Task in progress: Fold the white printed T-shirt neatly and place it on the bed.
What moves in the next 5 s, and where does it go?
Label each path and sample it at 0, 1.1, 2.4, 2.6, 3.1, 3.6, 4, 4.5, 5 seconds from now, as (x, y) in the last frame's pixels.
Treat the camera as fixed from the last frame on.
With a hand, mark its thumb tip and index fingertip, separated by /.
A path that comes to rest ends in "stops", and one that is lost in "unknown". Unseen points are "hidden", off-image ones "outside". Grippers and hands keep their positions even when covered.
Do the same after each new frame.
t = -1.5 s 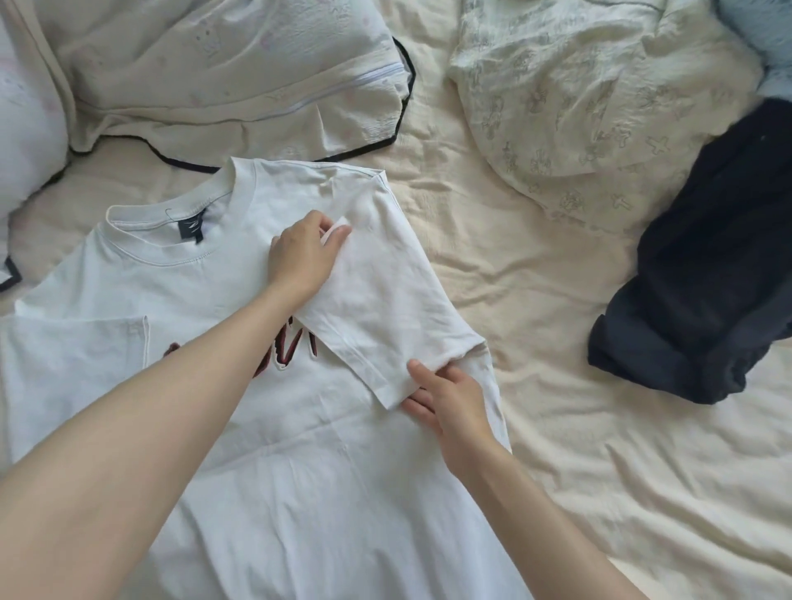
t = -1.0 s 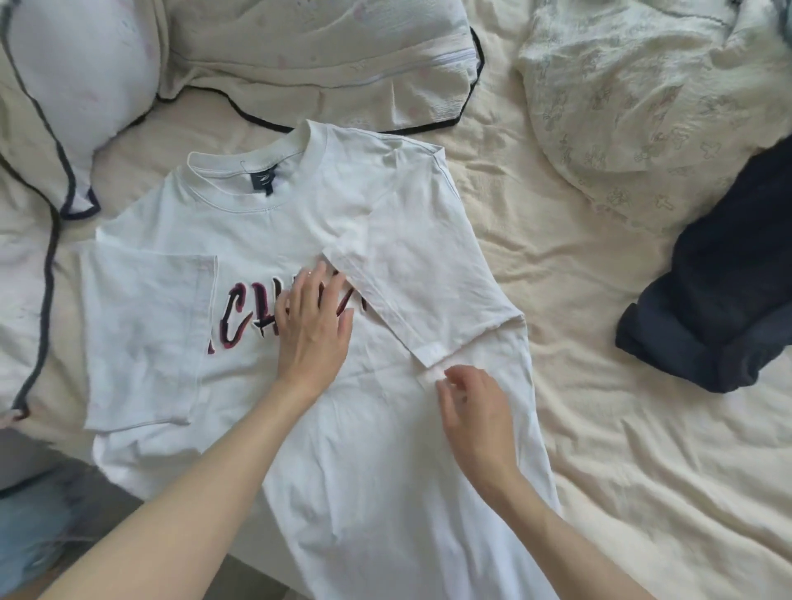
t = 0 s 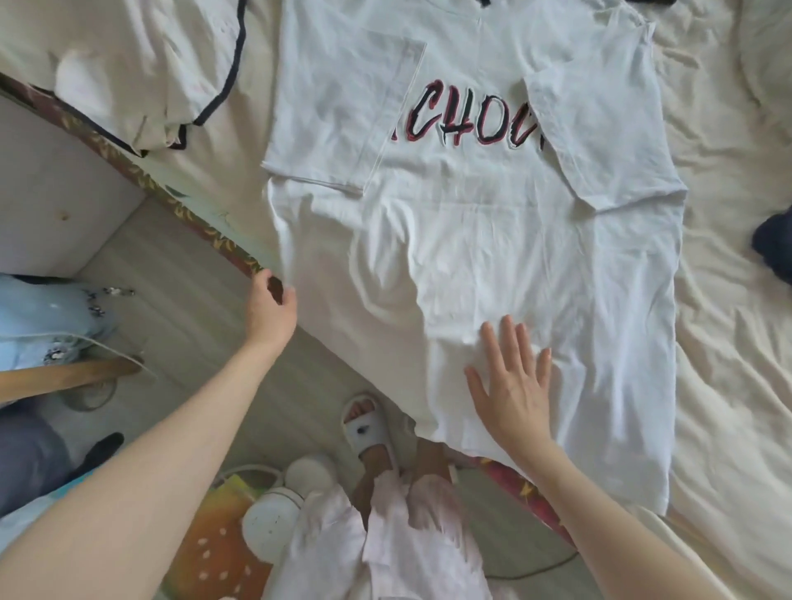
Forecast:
white printed T-shirt: (476, 229) (469, 236) (478, 280) (479, 279) (514, 296) (571, 225) (498, 155) (496, 104) (473, 136)
left hand: (291, 286)/(275, 272) (285, 369)/(291, 384) (218, 497)/(225, 475) (240, 493)/(240, 470) (225, 473)/(219, 462) (142, 245)/(132, 226) (168, 33)/(159, 43) outside (265, 15)/outside
right hand: (471, 366)/(487, 324) (480, 405)/(485, 356) (701, 500)/(699, 508) (683, 509)/(680, 510) (771, 489)/(769, 497) outside outside outside (663, 61)/(680, 42)

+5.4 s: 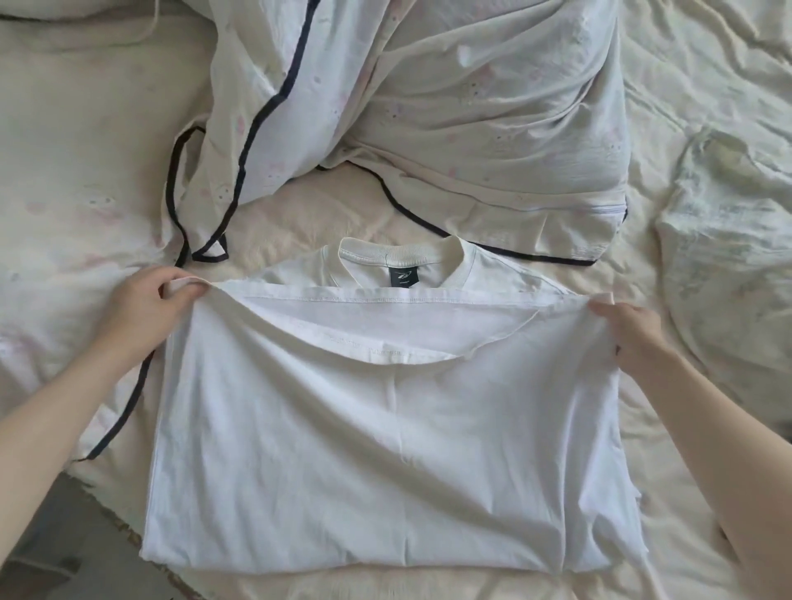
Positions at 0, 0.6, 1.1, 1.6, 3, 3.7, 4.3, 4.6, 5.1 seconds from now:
white printed T-shirt: (396, 414) (394, 409) (392, 388) (385, 384) (396, 387) (388, 402) (526, 400) (523, 391) (514, 389)
left hand: (200, 285)/(199, 282) (182, 282)/(182, 271) (193, 277)/(178, 243) (280, 459)/(270, 415) (164, 526)/(155, 512) (140, 527)/(154, 525) (658, 511)/(635, 482) (496, 524)/(505, 482) (422, 533)/(425, 532)
right hand: (589, 307)/(596, 312) (609, 298)/(613, 303) (607, 267)/(620, 265) (594, 445)/(600, 446) (518, 515)/(528, 468) (389, 549)/(389, 493) (705, 461)/(638, 456) (628, 460)/(612, 468) (625, 501)/(636, 514)

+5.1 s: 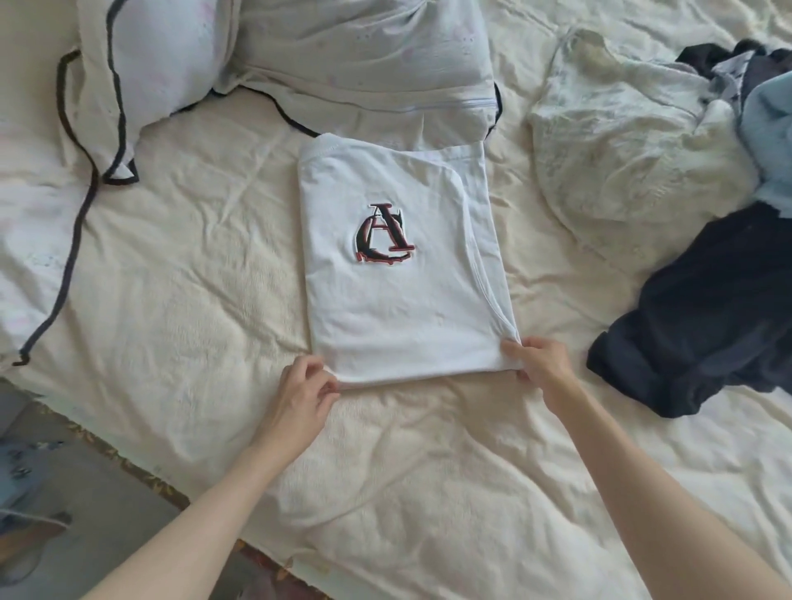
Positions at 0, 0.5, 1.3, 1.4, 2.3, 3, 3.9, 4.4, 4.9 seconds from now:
white printed T-shirt: (402, 266) (401, 275) (401, 405) (403, 401) (401, 337) (400, 337) (404, 394) outside outside
left hand: (330, 391)/(331, 389) (316, 370)/(310, 385) (290, 496)/(295, 459) (289, 481)/(295, 449) (306, 271)/(301, 281) (340, 315)/(333, 278) (301, 372)/(298, 354) (421, 587)/(433, 560) outside
right hand: (503, 348)/(510, 355) (499, 357)/(501, 358) (514, 506)/(503, 466) (507, 517)/(496, 468) (495, 288)/(493, 301) (447, 337)/(453, 303) (515, 401)/(519, 369) outside outside

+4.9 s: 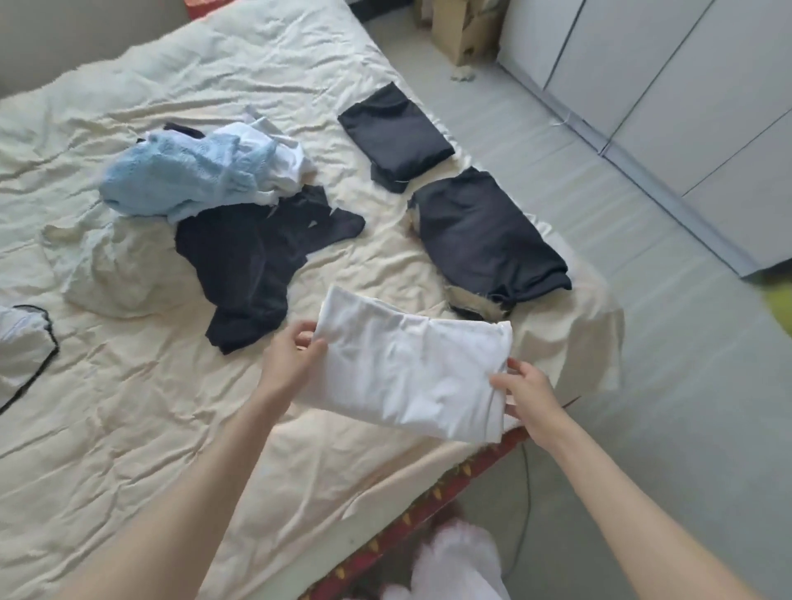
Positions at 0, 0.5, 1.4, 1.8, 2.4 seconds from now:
white printed T-shirt: (406, 369) (486, 234) (487, 250) (499, 236) (493, 241)
left hand: (322, 337)/(325, 326) (432, 170)/(436, 168) (443, 190)/(448, 195) (462, 171)/(464, 167) (491, 225)/(492, 203)
right hand: (491, 377)/(493, 361) (522, 276)/(524, 271) (527, 275)/(528, 269) (540, 265)/(537, 264) (503, 266)/(506, 242)

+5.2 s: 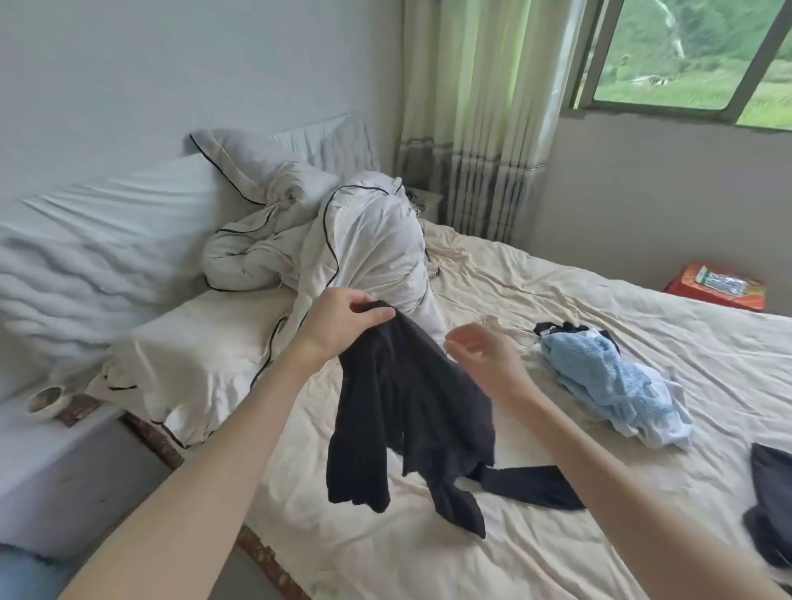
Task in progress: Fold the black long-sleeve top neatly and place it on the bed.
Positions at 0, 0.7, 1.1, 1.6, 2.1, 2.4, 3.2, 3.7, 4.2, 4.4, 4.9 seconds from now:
black long-sleeve top: (408, 408) (222, 391) (275, 407) (250, 397) (281, 410) (285, 400) (301, 341) (324, 286) (323, 282) (309, 286) (286, 278)
left hand: (395, 311)/(389, 316) (169, 295)/(171, 298) (262, 366)/(253, 375) (235, 279)/(235, 287) (255, 311)/(253, 304) (241, 281)/(238, 290) (198, 224)/(203, 220) (175, 130)/(194, 122) (179, 150)/(198, 148) (186, 166)/(192, 161) (159, 125)/(154, 131)
right hand: (444, 345)/(443, 343) (279, 310)/(272, 318) (242, 286)/(238, 294) (253, 395)/(272, 371) (269, 296)/(261, 300) (275, 300)/(274, 307) (404, 234)/(402, 235) (429, 117)/(426, 125) (376, 133)/(395, 155) (397, 161)/(388, 150) (396, 110)/(398, 129)

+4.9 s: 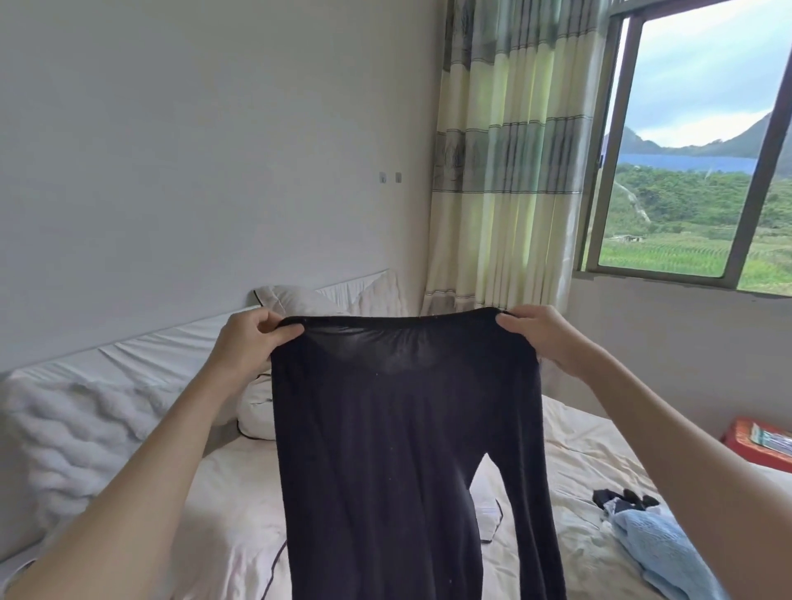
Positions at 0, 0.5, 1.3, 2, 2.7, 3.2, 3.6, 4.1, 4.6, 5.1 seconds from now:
black long-sleeve top: (390, 470) (409, 504) outside outside outside outside outside outside outside outside
left hand: (299, 326)/(294, 331) (301, 381)/(300, 376) outside outside/(194, 599) (319, 536)/(314, 538) (331, 537)/(327, 538) (327, 564)/(329, 550) outside outside outside
right hand: (494, 316)/(498, 332) (503, 354)/(504, 356) outside (545, 563)/(566, 573) (430, 527)/(436, 531) (429, 531)/(434, 535) (435, 555)/(440, 544) outside outside outside

